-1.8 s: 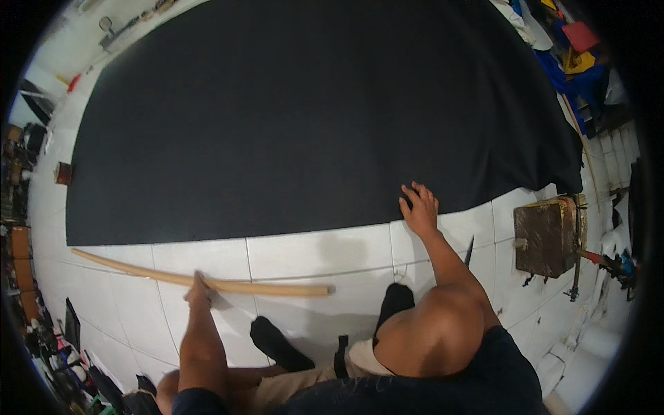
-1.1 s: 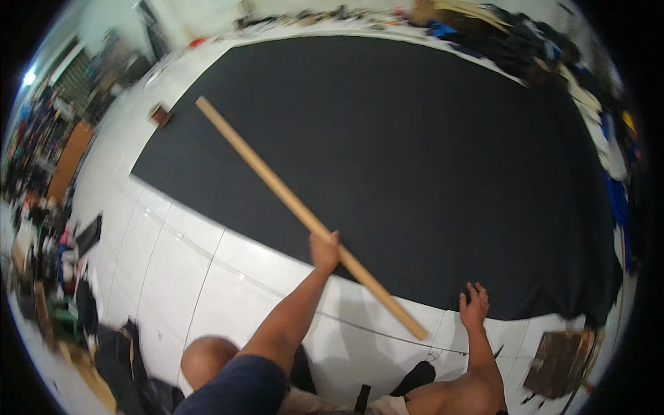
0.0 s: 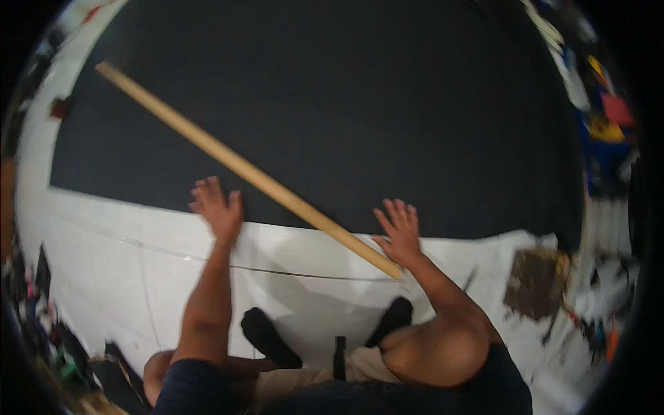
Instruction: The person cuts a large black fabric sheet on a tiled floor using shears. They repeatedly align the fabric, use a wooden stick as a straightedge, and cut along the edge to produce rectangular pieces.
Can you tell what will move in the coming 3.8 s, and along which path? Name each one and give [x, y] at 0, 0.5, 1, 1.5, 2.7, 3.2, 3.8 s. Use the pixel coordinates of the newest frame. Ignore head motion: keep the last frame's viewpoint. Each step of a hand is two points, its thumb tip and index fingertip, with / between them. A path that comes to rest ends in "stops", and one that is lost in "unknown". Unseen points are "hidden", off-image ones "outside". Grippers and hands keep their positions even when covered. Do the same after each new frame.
long tan stick: [247, 171] [247, 171] [214, 146] [286, 62] [161, 126] [155, 213] [191, 252]
left hand: [235, 194]/[213, 178] [236, 215]/[223, 185] [236, 216]/[222, 182] [248, 221]/[227, 185] [267, 218]/[243, 182] [250, 228]/[239, 212] [241, 238]/[210, 239]
right hand: [374, 237]/[378, 211] [400, 239]/[402, 224] [332, 256]/[337, 215] [370, 185]/[379, 160] [297, 169]/[268, 145] [301, 239]/[280, 205] [430, 285]/[435, 282]

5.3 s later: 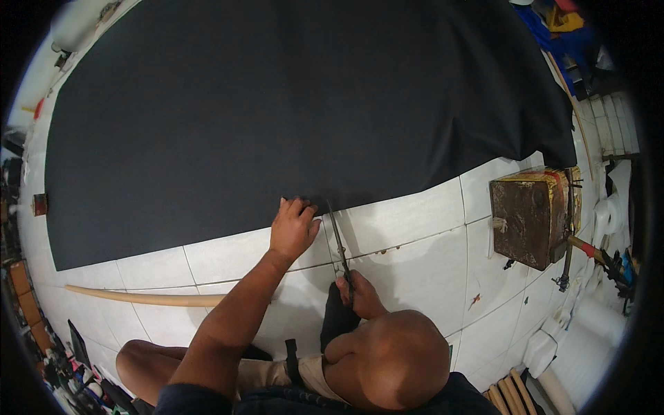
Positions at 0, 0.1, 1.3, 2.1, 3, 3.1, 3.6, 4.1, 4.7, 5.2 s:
black-handled shears: [342, 256] [337, 256] [326, 222] [314, 166] [290, 63] [291, 63] [284, 34] [284, 31] [280, 7] outside
large black fabric sheet: [306, 104] [306, 98] [306, 84] [312, 80] stops
left hand: [315, 219]/[314, 211] [317, 219]/[315, 213] [313, 223]/[314, 216] [309, 238]/[313, 219] [313, 248]/[315, 226] [313, 248]/[314, 226] [308, 215]/[307, 194] [282, 85]/[260, 69] [285, 103]/[263, 88] [286, 109]/[264, 94]
right hand: [337, 280]/[342, 289] [332, 279]/[338, 287] [319, 245]/[329, 256] [307, 184]/[318, 204] [284, 77]/[292, 99] [282, 76]/[290, 98] [276, 45]/[285, 62] [278, 47]/[286, 62] [275, 22]/[284, 34] outside/[276, 9]

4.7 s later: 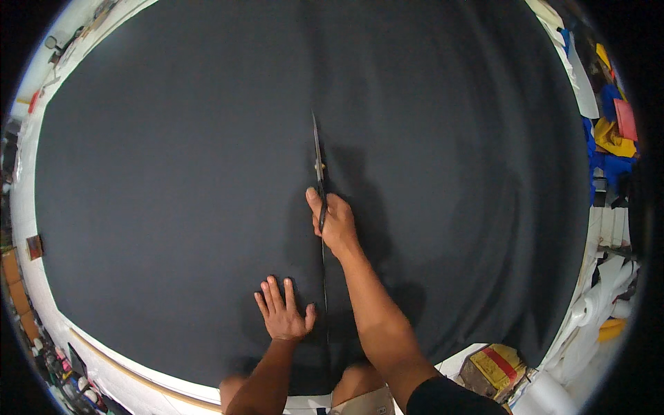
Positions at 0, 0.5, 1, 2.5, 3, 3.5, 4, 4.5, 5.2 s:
black-handled shears: [320, 169] [316, 99] [308, 96] outside outside [389, 78] [411, 234] [406, 283] [397, 381]
left hand: [310, 304]/[286, 280] [311, 310]/[287, 286] [281, 94]/[257, 74] [288, 121]/[262, 98] [289, 124]/[263, 104] [287, 119]/[260, 98] [277, 99]/[256, 79] [227, 349]/[225, 333] outside/[217, 401]
right hand: [308, 195]/[319, 216] [302, 116]/[311, 141] [298, 114]/[308, 140] outside/[304, 12] outside [363, 92]/[377, 94] [388, 246]/[418, 241] [395, 307]/[409, 301] [379, 388]/[387, 386]

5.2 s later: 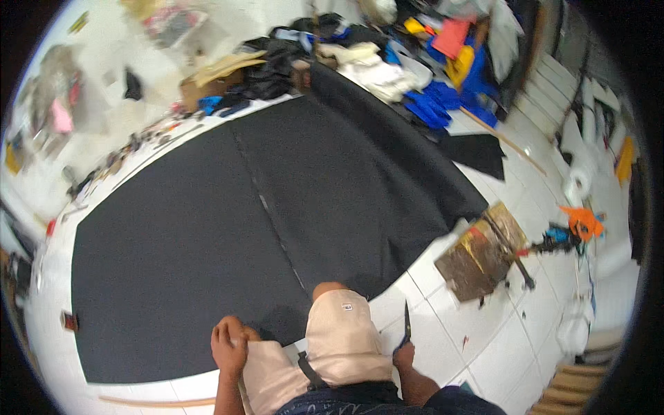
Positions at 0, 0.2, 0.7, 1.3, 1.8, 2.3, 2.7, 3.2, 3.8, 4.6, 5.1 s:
large black fabric sheet: [348, 182] [348, 182] [349, 205] [345, 116] [333, 71] [283, 46] [235, 67] [157, 113] [84, 158] [42, 195] [33, 205]
left hand: [241, 335]/[223, 326] [247, 358]/[221, 344] [264, 397]/[241, 372] [299, 246]/[289, 258] [307, 107]/[305, 119] [232, 63]/[237, 69] [175, 101]/[180, 107] [107, 149]/[112, 152] [59, 196]/[62, 204] [36, 217]/[39, 222] [29, 229]/[31, 233]
right hand: [397, 350]/[406, 346] [396, 349]/[398, 349] [334, 304]/[338, 292] [416, 192]/[413, 207] [369, 111]/[373, 116] [237, 118]/[254, 116] [154, 217]/[173, 208] [96, 288]/[109, 288] [60, 323]/[64, 330] [40, 325]/[44, 326] [28, 318]/[30, 319]

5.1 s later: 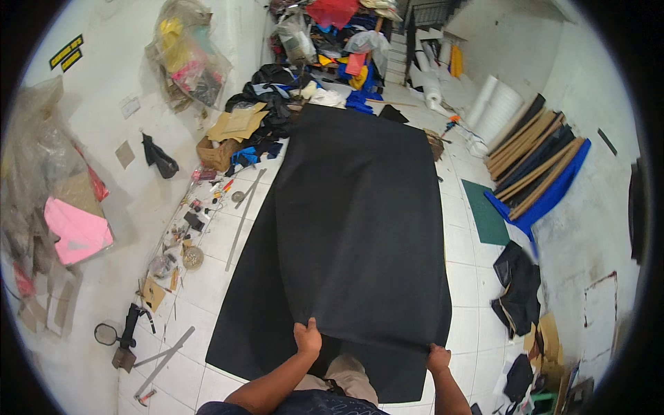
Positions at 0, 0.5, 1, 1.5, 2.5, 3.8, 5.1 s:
large black fabric sheet: [358, 223] [372, 277] [393, 323] [365, 323] [332, 320] [343, 336] [356, 329]
red concrete-filled can weight: [360, 395] [360, 395] [360, 395] [360, 395] [360, 395] [357, 400] [344, 414]
left hand: [313, 318]/[310, 326] [298, 379]/[295, 378] outside [313, 387]/[310, 384] [257, 361]/[244, 359] [288, 367]/[289, 369] [273, 379]/[273, 381]
right hand: [432, 353]/[431, 349] [426, 399]/[424, 395] outside [403, 396]/[405, 387] [401, 385]/[402, 381] [357, 405]/[360, 399] [428, 400]/[430, 399]

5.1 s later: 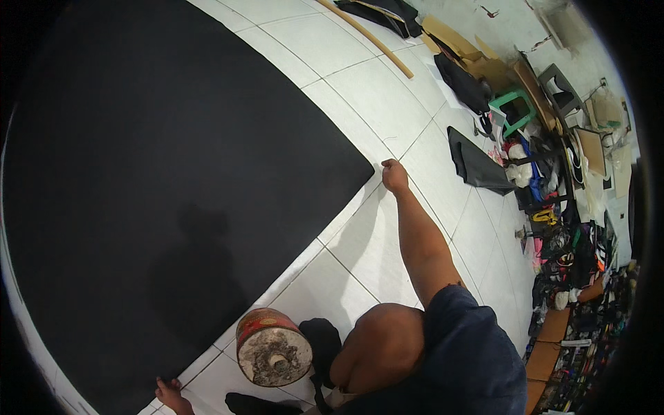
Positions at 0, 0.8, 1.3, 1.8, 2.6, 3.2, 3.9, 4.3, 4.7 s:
large black fabric sheet: [156, 176] [173, 209] [149, 253] [144, 257] [147, 183] stops
red concrete-filled can weight: [272, 349] [272, 349] [272, 349] [272, 349] [268, 346] [233, 311] [211, 278] stops
left hand: [155, 377]/[160, 378] [146, 388]/[152, 387] [148, 389]/[156, 396] [155, 388]/[160, 398] [159, 384]/[142, 381] [162, 385]/[136, 377] outside/[236, 407] outside [441, 100]/[351, 166]
right hand: [384, 165]/[385, 163] [367, 164]/[374, 163] [371, 158]/[377, 156] [372, 153]/[377, 153] [293, 354]/[273, 349] [244, 320]/[250, 304] [347, 351]/[346, 312] [507, 341]/[508, 348] [522, 102]/[519, 111]

